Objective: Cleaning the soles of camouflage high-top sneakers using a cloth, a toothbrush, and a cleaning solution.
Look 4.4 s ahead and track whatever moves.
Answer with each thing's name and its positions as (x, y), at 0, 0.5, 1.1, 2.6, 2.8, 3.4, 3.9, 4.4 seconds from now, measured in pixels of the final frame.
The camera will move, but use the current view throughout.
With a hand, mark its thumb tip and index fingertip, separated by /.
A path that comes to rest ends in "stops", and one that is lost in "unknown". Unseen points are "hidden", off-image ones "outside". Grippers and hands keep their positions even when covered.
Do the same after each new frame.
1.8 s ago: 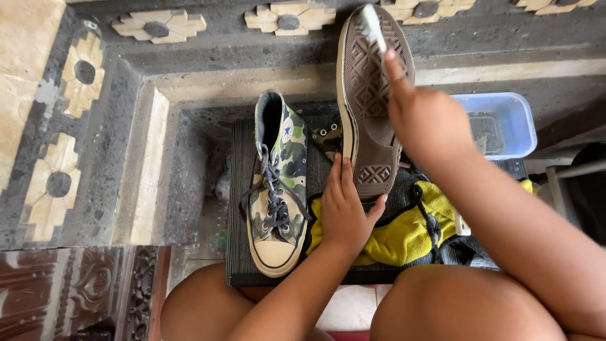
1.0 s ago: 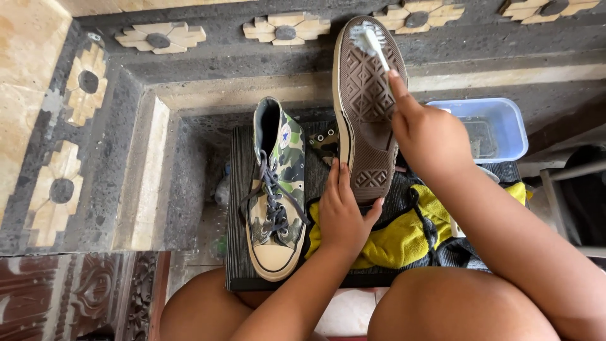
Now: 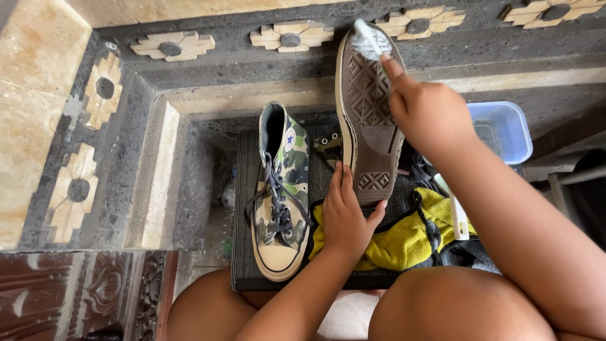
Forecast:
white and green toothbrush: (383, 55) (390, 60) (385, 65) (416, 84) (410, 85) (415, 88) (422, 89) (396, 90)
right hand: (399, 95)/(393, 69) (405, 98)/(397, 75) (403, 107)/(396, 82) (428, 120)/(419, 92) (426, 120)/(415, 91) (431, 126)/(420, 109) (433, 127)/(424, 100) (418, 127)/(407, 97)

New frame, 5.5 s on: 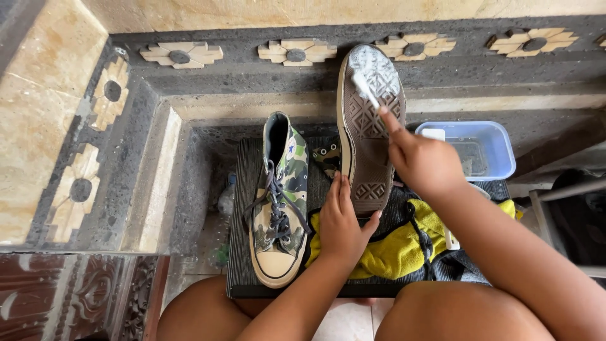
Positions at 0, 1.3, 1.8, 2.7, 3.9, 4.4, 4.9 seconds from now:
white and green toothbrush: (379, 108) (385, 100) (385, 92) (375, 118) (394, 117) (374, 125) (384, 129)
right hand: (397, 143)/(387, 116) (401, 136)/(393, 104) (397, 132)/(390, 98) (391, 151)/(382, 121) (405, 153)/(397, 135) (397, 156)/(385, 133) (404, 159)/(391, 131)

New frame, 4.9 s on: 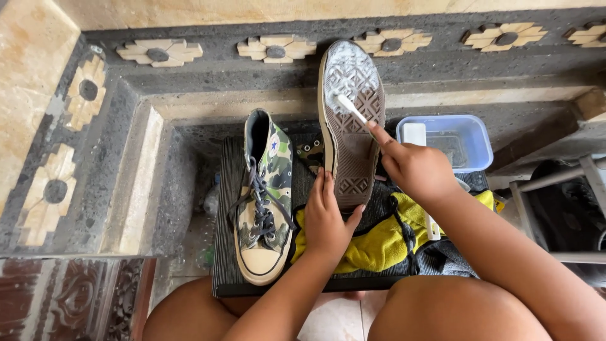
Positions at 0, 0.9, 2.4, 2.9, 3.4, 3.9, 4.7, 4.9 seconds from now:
white and green toothbrush: (367, 123) (362, 111) (407, 103) (375, 132) (363, 122) (365, 142) (371, 144) (371, 135)
right hand: (387, 153)/(374, 126) (382, 147)/(372, 127) (415, 144)/(417, 150) (396, 159)/(398, 165) (384, 154)/(380, 153) (388, 161)/(374, 144) (395, 166)/(377, 145) (393, 161)/(378, 142)

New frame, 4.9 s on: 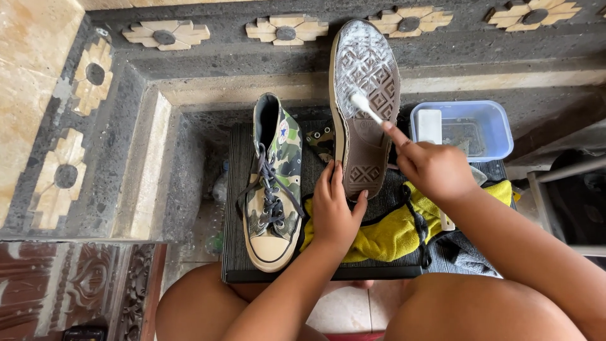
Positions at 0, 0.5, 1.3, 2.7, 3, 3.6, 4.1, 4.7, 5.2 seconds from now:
white and green toothbrush: (383, 123) (386, 125) (403, 105) (487, 126) (477, 151) (468, 158) (452, 153) (530, 94) (421, 102)
long-handled white scrub brush: (436, 164) (436, 164) (436, 164) (436, 164) (441, 163) (436, 154) (440, 135) (445, 156) (444, 165)
left hand: (363, 194)/(339, 164) (362, 193)/(338, 162) (363, 194)/(339, 164) (436, 221)/(433, 193) (451, 223)/(444, 189) (445, 197)/(436, 165) (462, 168)/(439, 130) (463, 218)/(448, 179) (389, 204)/(348, 164)
right hand: (406, 151)/(390, 130) (410, 148)/(395, 128) (418, 136)/(410, 116) (502, 150)/(485, 123) (494, 163)/(479, 143) (489, 163)/(463, 153) (475, 157)/(447, 151) (533, 132)/(525, 96) (428, 143)/(426, 106)

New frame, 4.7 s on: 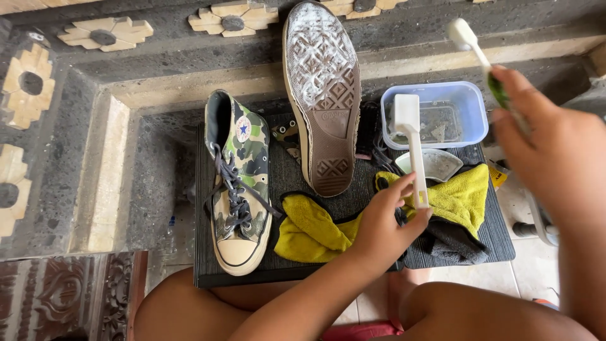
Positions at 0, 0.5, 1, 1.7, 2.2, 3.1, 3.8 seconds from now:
white and green toothbrush: (492, 78) (380, 93) (373, 106) (368, 105) (365, 95) (360, 109) (365, 112)
left hand: (429, 214)/(414, 173) (354, 203)/(306, 165) (351, 200)/(298, 159) (345, 197)/(303, 155) (346, 198)/(304, 156) (345, 197)/(301, 157) (346, 193)/(305, 160)
right hand: (497, 119)/(488, 79) (390, 136)/(385, 97) (384, 147)/(370, 112) (376, 148)/(371, 103) (379, 141)/(368, 96) (383, 145)/(364, 116) (388, 145)/(369, 114)

